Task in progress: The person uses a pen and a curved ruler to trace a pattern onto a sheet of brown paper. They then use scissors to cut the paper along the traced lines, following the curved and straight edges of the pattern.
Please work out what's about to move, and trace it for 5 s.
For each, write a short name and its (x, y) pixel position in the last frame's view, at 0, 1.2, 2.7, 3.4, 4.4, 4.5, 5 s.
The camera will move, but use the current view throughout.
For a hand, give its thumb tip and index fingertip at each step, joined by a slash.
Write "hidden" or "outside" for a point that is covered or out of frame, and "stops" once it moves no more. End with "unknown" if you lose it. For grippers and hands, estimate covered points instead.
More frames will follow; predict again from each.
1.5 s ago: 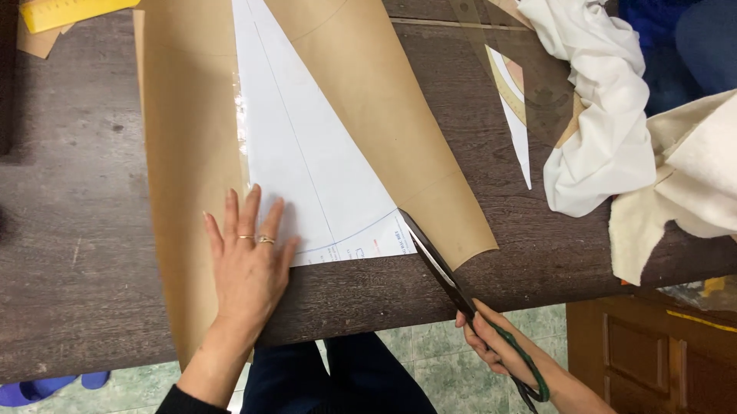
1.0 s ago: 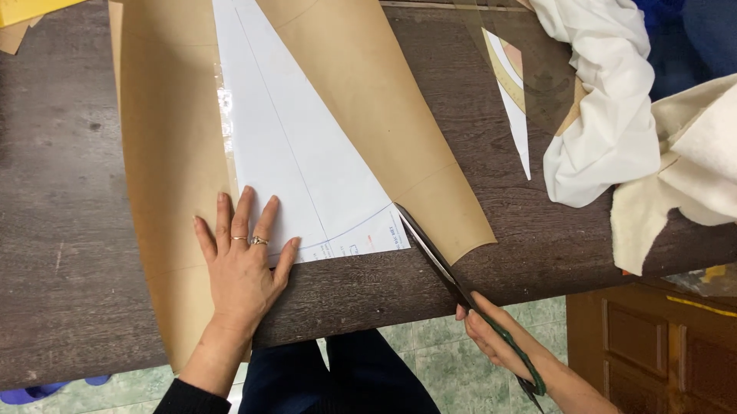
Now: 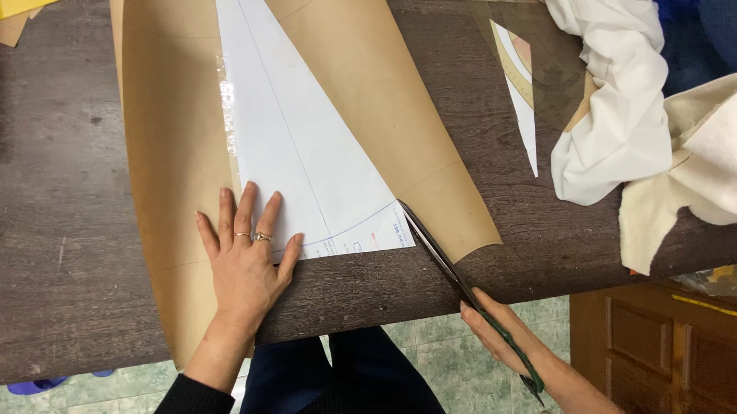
green-handled scissors: (470, 297) (451, 314) (452, 307) (392, 345) (428, 357) (435, 351) (456, 331)
brown paper pattern with white triangular insert: (283, 121) (255, 112) (243, 126) (271, 127) (257, 118) stops
left hand: (299, 236)/(277, 196) (304, 223)/(279, 188) (350, 289)/(364, 263) (359, 277)/(366, 268) (341, 293)/(341, 281) (336, 291)/(353, 268) (325, 282)/(338, 270)
right hand: (469, 309)/(474, 285) (487, 348)/(458, 319) (472, 319)/(441, 332) (405, 374)/(371, 365) (440, 390)/(424, 364) (442, 376)/(421, 360) (474, 341)/(450, 331)

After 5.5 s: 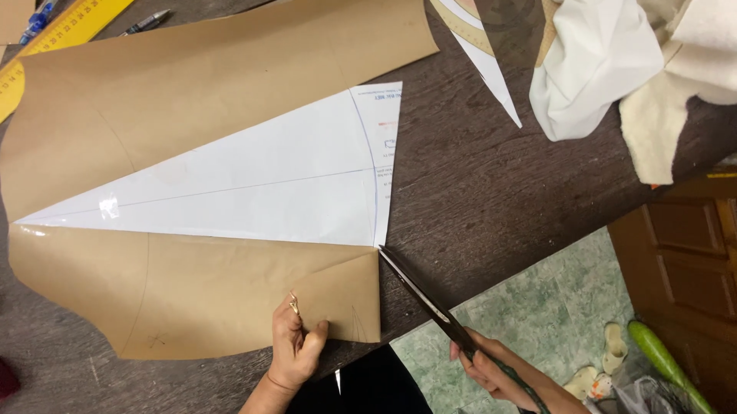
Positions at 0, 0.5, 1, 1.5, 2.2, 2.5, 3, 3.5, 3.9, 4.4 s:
green-handled scissors: (457, 332) (468, 328) (445, 340) (434, 350) (458, 333) (483, 307) (509, 263) (507, 256) (507, 249) (498, 278)
brown paper pattern with white triangular insert: (210, 192) (212, 192) (209, 193) (209, 194) (207, 194) (201, 197) stops
left hand: (322, 320)/(325, 317) (320, 323)/(313, 332) (323, 322)/(328, 316) (322, 325)/(323, 322) (325, 325)/(321, 329) (324, 323)/(332, 310) (325, 324)/(330, 313) (325, 324)/(327, 320) (323, 325)/(325, 322) (324, 326)/(320, 328)
right hand: (484, 348)/(452, 340) (487, 339)/(460, 349) (464, 361)/(435, 366) (444, 362)/(423, 373) (472, 346)/(450, 357) (522, 303)/(487, 309) (540, 261)/(513, 258) (540, 268)/(513, 255) (529, 253)/(506, 245) (515, 291)/(495, 293)

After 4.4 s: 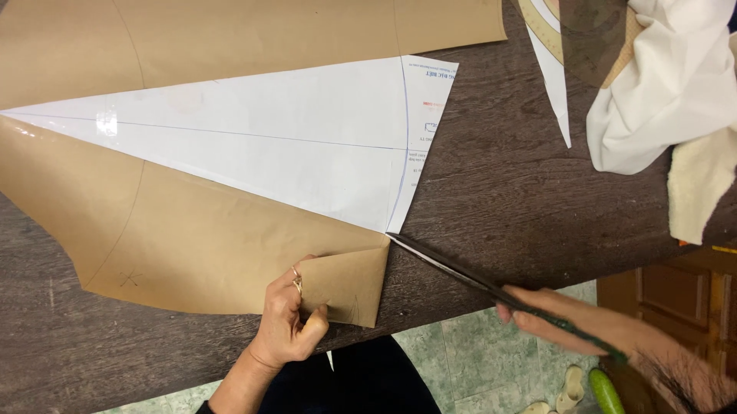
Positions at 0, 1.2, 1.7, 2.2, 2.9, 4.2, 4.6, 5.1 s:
green-handled scissors: (504, 298) (485, 321) (489, 318) (490, 315) (435, 366) (344, 352) (338, 346) (338, 337)
brown paper pattern with white triangular insert: (215, 131) (220, 132) (219, 133) (216, 133) (231, 131) (230, 126) (228, 124) (223, 125)
left hand: (320, 306)/(315, 307) (320, 308)/(316, 310) (320, 311)/(313, 317) (317, 311)/(312, 318) (329, 295)/(315, 300) (284, 260)/(257, 271) (268, 247)/(278, 249) (268, 247)/(268, 253)
right hand: (521, 315)/(497, 312) (499, 344)/(491, 357) (505, 332)/(480, 335) (514, 346)/(485, 320) (450, 393)/(413, 384) (343, 359)/(314, 349) (333, 361)/(307, 354) (330, 342)/(307, 336)

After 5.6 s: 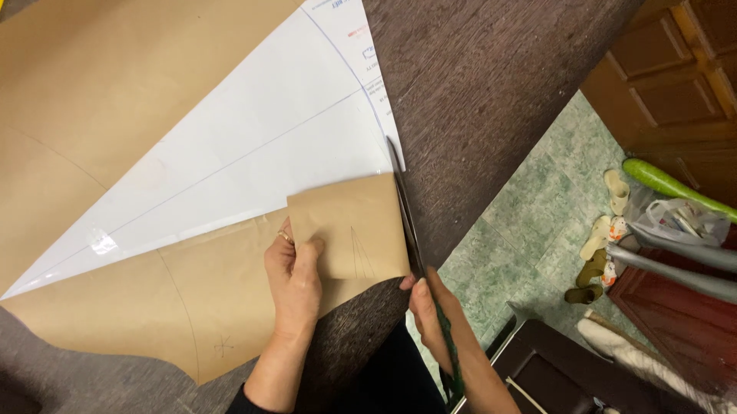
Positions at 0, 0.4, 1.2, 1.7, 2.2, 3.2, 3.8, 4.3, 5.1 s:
green-handled scissors: (419, 267) (454, 260) (465, 228) (463, 237) (462, 231) (470, 241) (460, 229) stops
brown paper pattern with white triangular insert: (205, 178) (197, 179) (205, 183) (232, 190) (232, 185) (232, 185) (236, 182) stops
left hand: (315, 242)/(320, 247) (321, 233)/(289, 191) (365, 289)/(371, 232) (405, 225)/(361, 171) (399, 205)/(361, 183) (346, 194)/(351, 163) (346, 190)/(352, 166) (348, 190)/(352, 165) (358, 174)/(376, 124)
right hand: (421, 280)/(399, 288) (465, 268)/(430, 274) (454, 234)/(455, 243) (459, 257)/(448, 255) (457, 247)/(449, 253) (483, 261)/(454, 261) (468, 245)/(449, 253) stops

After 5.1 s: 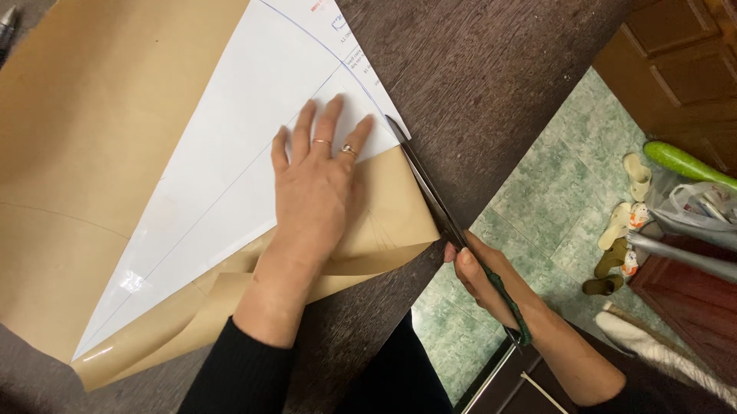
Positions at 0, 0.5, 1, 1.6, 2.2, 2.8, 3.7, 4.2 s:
green-handled scissors: (456, 233) (456, 234) (457, 234) (457, 232) (455, 226) (455, 225) (455, 217) (449, 208)
left hand: (346, 181)/(362, 128) (358, 177)/(375, 116) (358, 176)/(374, 113) (357, 177)/(373, 115) (357, 176)/(374, 114) (358, 175)/(373, 113) (356, 178)/(366, 110) (354, 177)/(361, 109)
right hand: (465, 247)/(446, 262) (465, 246)/(445, 263) (464, 244)/(447, 265) (465, 242)/(449, 263) (458, 239)/(442, 254) (459, 236)/(447, 260) (461, 228)/(450, 256) (455, 215)/(443, 240)

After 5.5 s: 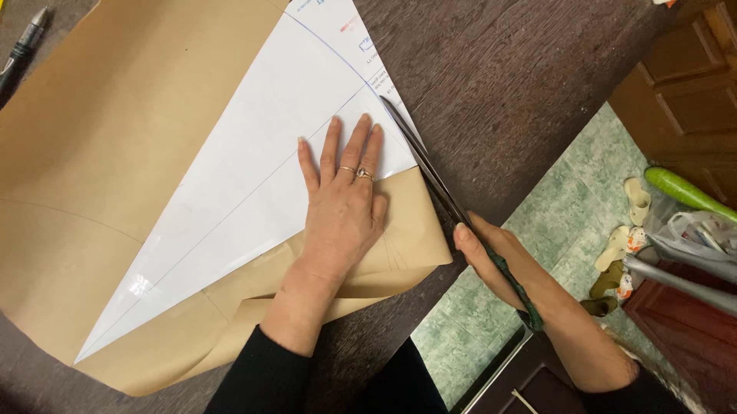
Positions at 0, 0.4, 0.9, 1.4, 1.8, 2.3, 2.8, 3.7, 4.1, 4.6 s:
green-handled scissors: (458, 214) (460, 215) (459, 204) (461, 199) (454, 187) (456, 184) (454, 178) (447, 159) (445, 154) (437, 141)
right hand: (457, 216)/(439, 240) (455, 219)/(431, 224) (462, 222)/(436, 199) (460, 213)/(436, 187) (462, 197)/(436, 179) (464, 193)/(446, 174) (455, 197)/(442, 182) (444, 184)/(426, 162) (446, 174)/(435, 160) (426, 154)/(417, 149)

